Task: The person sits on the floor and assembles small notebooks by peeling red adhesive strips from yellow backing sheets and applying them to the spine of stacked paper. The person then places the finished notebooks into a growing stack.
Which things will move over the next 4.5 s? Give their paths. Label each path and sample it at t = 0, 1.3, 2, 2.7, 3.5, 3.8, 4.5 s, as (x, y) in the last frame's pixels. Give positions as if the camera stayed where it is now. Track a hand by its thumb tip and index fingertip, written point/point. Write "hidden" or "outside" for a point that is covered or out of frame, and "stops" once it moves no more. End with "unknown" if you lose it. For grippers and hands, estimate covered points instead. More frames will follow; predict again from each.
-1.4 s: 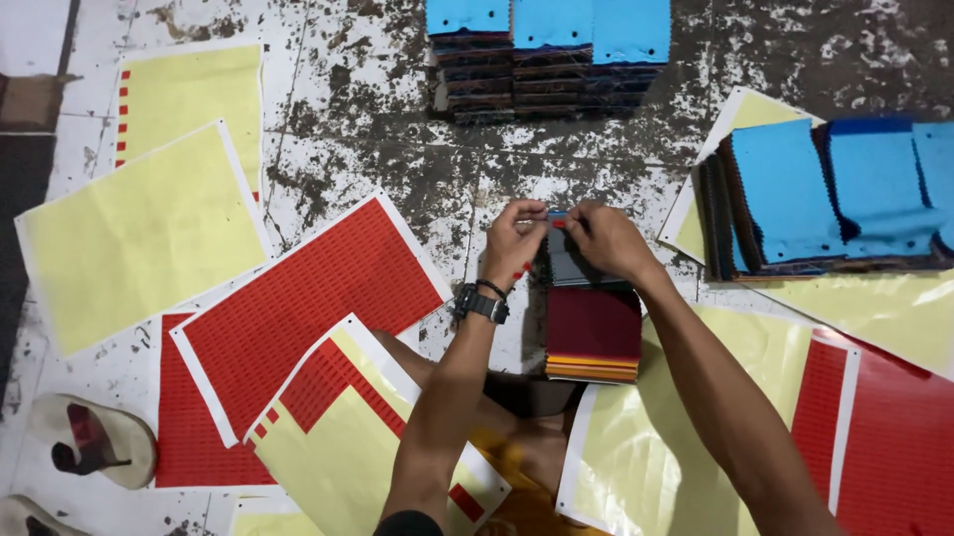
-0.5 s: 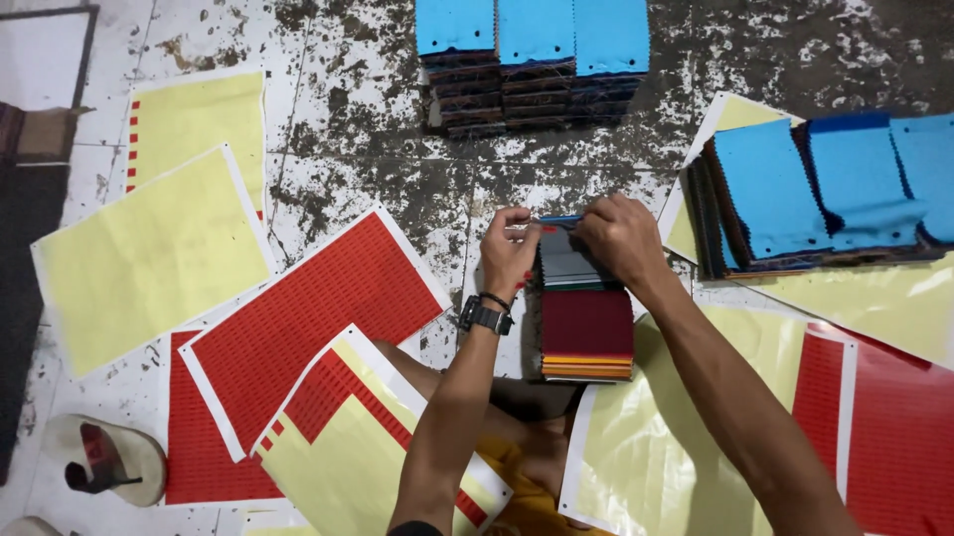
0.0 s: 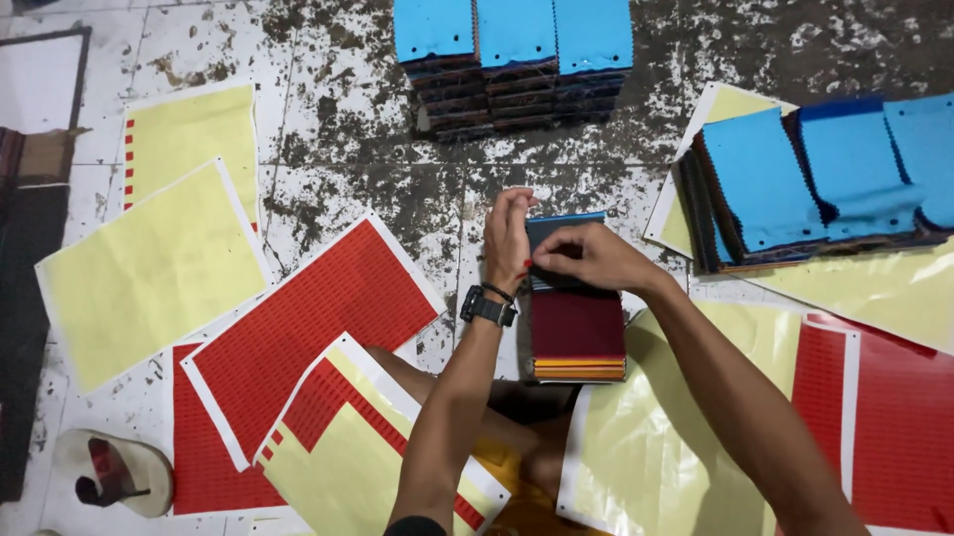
small red label: hidden hidden (491, 285) (532, 258) hidden hidden hidden
left hand: (521, 198)/(534, 192) (537, 240)/(522, 220) (499, 223)/(500, 216) (503, 195)/(509, 191) (538, 235)/(524, 220) (535, 231)/(520, 218) (533, 235)/(533, 226)
right hand: (537, 265)/(533, 262) (558, 240)/(554, 219) (570, 261)/(574, 250) (542, 264)/(537, 261) (542, 247)/(546, 245) (571, 235)/(568, 216) (585, 279)/(587, 274)

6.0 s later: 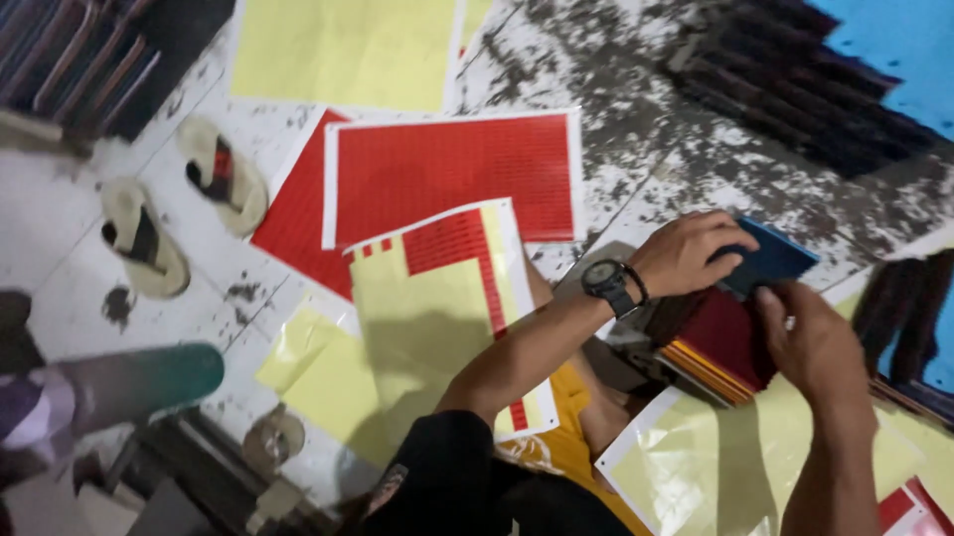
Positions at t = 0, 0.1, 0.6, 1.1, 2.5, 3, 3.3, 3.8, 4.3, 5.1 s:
yellow backing sheet with partly peeled red labels: (447, 323) (447, 323) (449, 335) (462, 332) (469, 335) (463, 336) stops
left hand: (739, 254)/(756, 244) (706, 252)/(727, 247) (448, 284)/(437, 246) (494, 289)/(484, 246) (520, 295)/(497, 247) (517, 296)/(498, 247) (518, 304)/(505, 247) (517, 297)/(504, 249) (520, 299)/(506, 250) (506, 258)/(508, 254)
right hand: (763, 297)/(768, 292) (760, 300)/(790, 272) (514, 286)/(525, 269) (544, 265)/(545, 248) (540, 254)/(555, 238) (513, 269)/(526, 254) (518, 271)/(533, 255) (520, 264)/(532, 262) (523, 265)/(532, 261) (522, 266)/(521, 264)

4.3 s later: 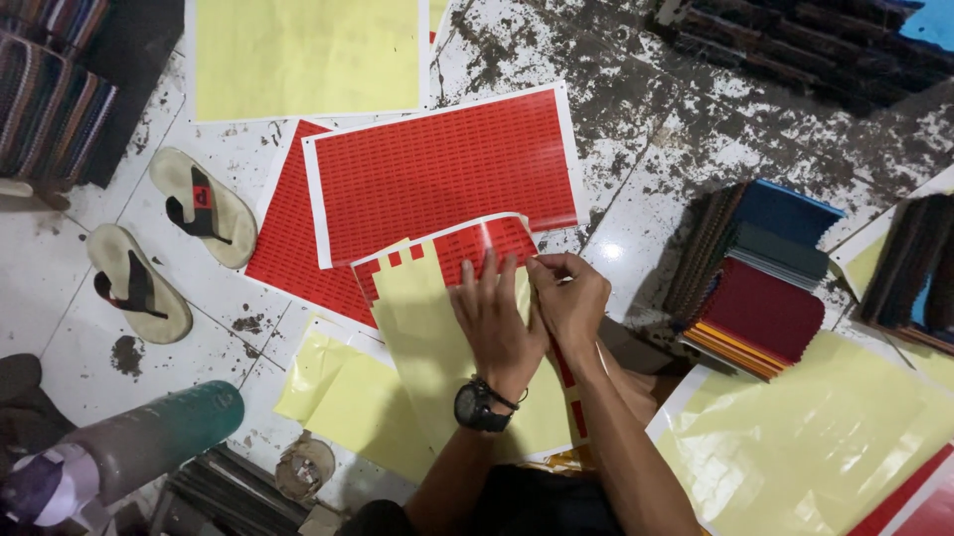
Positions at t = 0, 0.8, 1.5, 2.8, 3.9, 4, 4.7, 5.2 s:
left hand: (532, 300)/(511, 254) (512, 263)/(514, 255) (499, 269)/(494, 247) (492, 275)/(488, 259) (479, 279)/(466, 265) (479, 277)/(464, 261) (474, 271)/(448, 256) (464, 268)/(442, 258)
right hand: (531, 263)/(539, 257) (530, 266)/(529, 263) (511, 285)/(538, 266) (533, 249)/(544, 248) (498, 260)/(507, 260) (494, 263)/(503, 263) (503, 264)/(512, 255) (486, 254)/(497, 254)

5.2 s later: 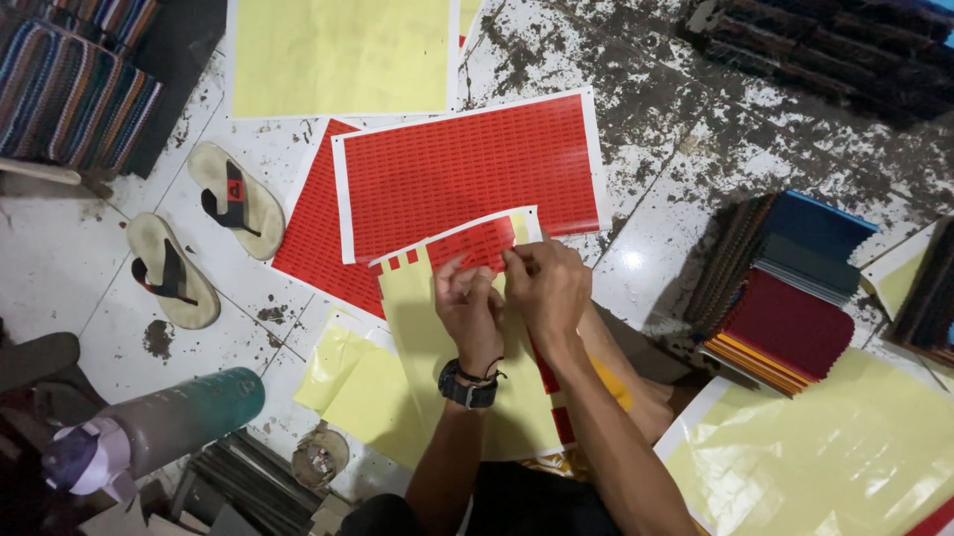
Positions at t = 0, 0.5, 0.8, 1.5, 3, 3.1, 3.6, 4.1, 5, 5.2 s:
small red label: hidden hidden hidden hidden (798, 290) (836, 302) (892, 242) (794, 203) hidden hidden
small red label: hidden hidden hidden hidden (805, 233) (852, 245) (823, 190) (783, 152) (776, 160) (783, 170)
left hand: (485, 269)/(464, 258) (498, 250)/(448, 229) (475, 255)/(430, 241) (491, 255)/(436, 236) (756, 263)/(791, 287) (804, 272)/(832, 297) (828, 245)/(829, 210) (755, 200)/(772, 209) (748, 201)/(782, 179) (750, 198)/(790, 175)
right hand: (507, 256)/(518, 256) (525, 253)/(522, 237) (492, 250)/(512, 244) (503, 243)/(517, 232) (809, 306)/(811, 288) (850, 322)/(852, 308) (905, 252)/(900, 250) (808, 211)/(799, 209) (825, 215)/(829, 214) (830, 243)/(839, 242)

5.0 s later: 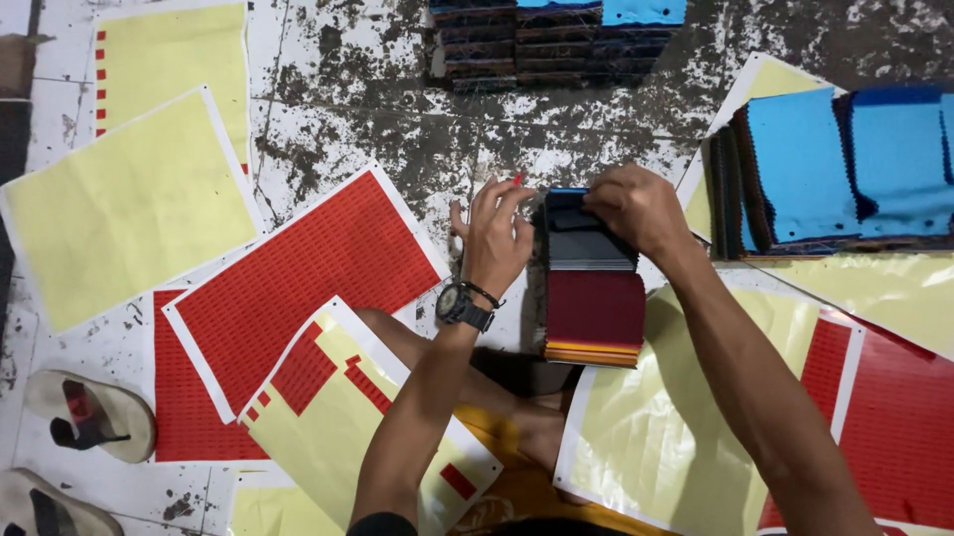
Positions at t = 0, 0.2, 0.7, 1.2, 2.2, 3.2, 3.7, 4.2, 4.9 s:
small red label: (517, 180) (523, 189) (563, 216) (560, 205) hidden hidden hidden hidden hidden
small red label: hidden hidden hidden hidden (532, 205) (561, 205) (561, 206) hidden hidden
left hand: (516, 222)/(531, 194) (513, 221)/(530, 191) (536, 235)/(557, 189) (526, 226)/(547, 212) (510, 223)/(515, 184) (554, 209)/(543, 192) (553, 212)/(543, 191) (534, 209)/(532, 189) (535, 196)/(546, 179)
right hand: (587, 203)/(588, 202) (595, 228)/(599, 226) (575, 217)/(570, 219) (573, 211)/(572, 211) (597, 217)/(605, 223) (568, 217)/(571, 214) (591, 208)/(588, 192) (593, 212)/(606, 219) (572, 229)/(569, 224)

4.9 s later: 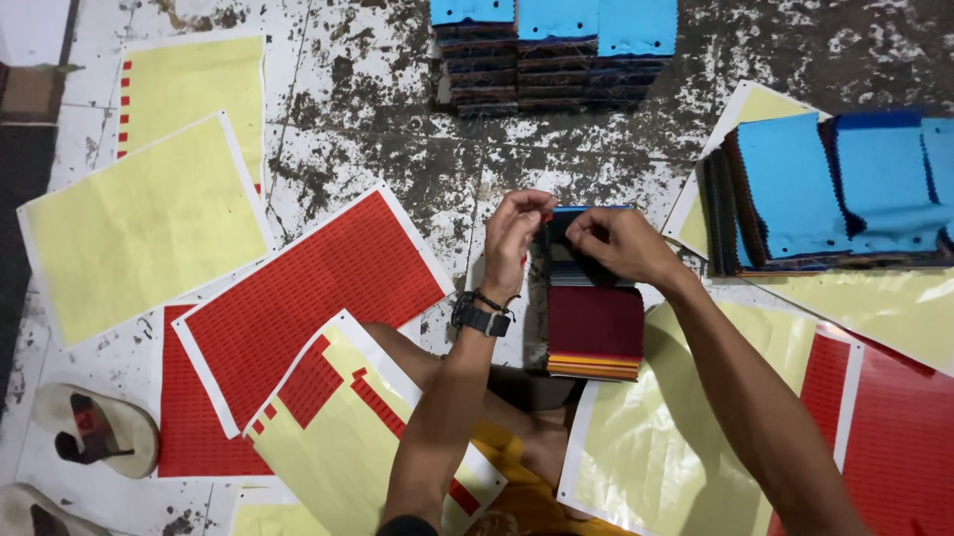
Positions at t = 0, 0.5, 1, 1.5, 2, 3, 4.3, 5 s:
small red label: (547, 217) (562, 226) (562, 225) (561, 224) (567, 235) hidden hidden hidden
left hand: (537, 210)/(546, 194) (549, 221)/(554, 201) (535, 246)/(555, 230) (539, 242)/(557, 231) (524, 238)/(537, 220) (548, 205)/(550, 195) (535, 217)/(535, 206) (554, 223)/(553, 222)
right hand: (571, 242)/(569, 237) (574, 233)/(572, 229) (567, 233)/(566, 232) (581, 228)/(570, 215) (584, 240)/(587, 230) (586, 258)/(590, 250) (569, 231)/(563, 232) (570, 234)/(567, 239)

